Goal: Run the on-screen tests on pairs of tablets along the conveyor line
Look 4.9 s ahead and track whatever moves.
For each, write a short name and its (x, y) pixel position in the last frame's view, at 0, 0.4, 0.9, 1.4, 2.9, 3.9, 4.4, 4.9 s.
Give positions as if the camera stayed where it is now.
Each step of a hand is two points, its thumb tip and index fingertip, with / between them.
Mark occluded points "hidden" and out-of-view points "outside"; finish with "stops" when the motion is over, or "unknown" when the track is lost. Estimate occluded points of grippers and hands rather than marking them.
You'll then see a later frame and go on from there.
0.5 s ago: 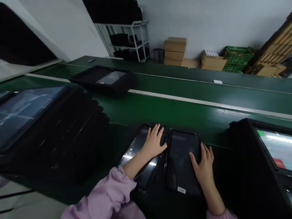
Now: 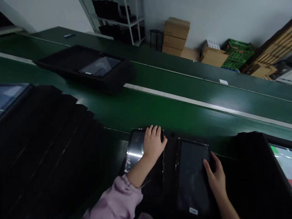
black tray holding two tablets: (170, 170) (170, 171) (166, 180) (164, 176) (170, 172) stops
left hand: (163, 135)/(160, 127) (161, 135)/(160, 124) (131, 154)/(132, 140) (129, 151)/(131, 139) (126, 175)/(128, 159) (138, 178)/(125, 152) (129, 168)/(131, 158) (131, 168)/(132, 159)
right hand: (205, 158)/(209, 152) (205, 154)/(208, 150) (212, 178)/(211, 170) (204, 180)/(205, 163) (217, 191)/(212, 184) (221, 197)/(214, 186) (217, 186)/(213, 177) (191, 185)/(185, 180)

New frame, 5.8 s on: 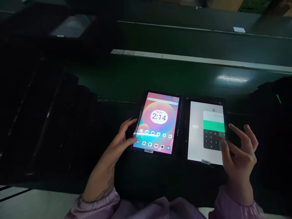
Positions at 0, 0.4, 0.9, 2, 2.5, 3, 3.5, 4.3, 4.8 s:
right hand: (219, 140)/(213, 139) (230, 140)/(222, 135) (224, 140)/(216, 138) (223, 131)/(214, 129) (213, 139)/(205, 140) (216, 135)/(207, 134) (220, 131)/(213, 129) (176, 128)/(170, 123) (180, 127)/(176, 125)

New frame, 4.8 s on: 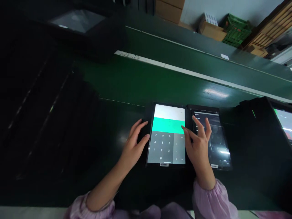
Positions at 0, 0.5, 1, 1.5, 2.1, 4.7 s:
left hand: (148, 133)/(147, 123) (155, 131)/(150, 119) (147, 129)/(148, 121) (147, 128)/(148, 121) (137, 123)/(135, 118) (140, 112)/(137, 107)

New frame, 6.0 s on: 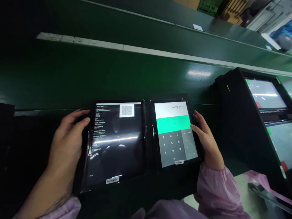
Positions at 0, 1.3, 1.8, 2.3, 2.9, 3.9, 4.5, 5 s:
right hand: (190, 123)/(193, 110) (190, 119)/(190, 108) (189, 120)/(190, 109) (189, 121)/(190, 107) (185, 119)/(189, 106) (189, 120)/(183, 113) (196, 118)/(189, 114) (178, 129)/(169, 128)

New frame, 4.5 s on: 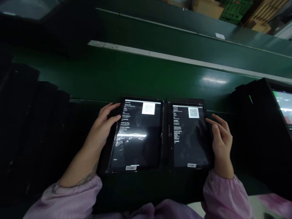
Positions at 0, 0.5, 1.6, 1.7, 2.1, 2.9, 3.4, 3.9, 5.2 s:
left hand: (121, 115)/(119, 105) (123, 115)/(123, 105) (124, 117)/(123, 105) (121, 116)/(123, 106) (123, 113)/(124, 105) (124, 106)/(122, 103) (123, 106)/(123, 102) (123, 106)/(123, 101) (124, 110)/(123, 98)
right hand: (214, 124)/(206, 120) (195, 132)/(185, 130) (202, 125)/(194, 122) (196, 123)/(191, 119) (194, 124)/(190, 114) (192, 123)/(190, 114) (196, 124)/(193, 115) (204, 122)/(196, 115) (199, 127)/(191, 123)

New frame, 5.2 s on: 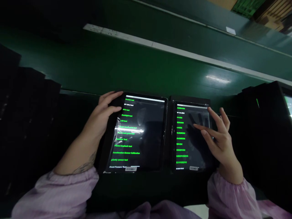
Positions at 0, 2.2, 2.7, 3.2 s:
black tray holding two tablets: hidden hidden (93, 167) (191, 145)

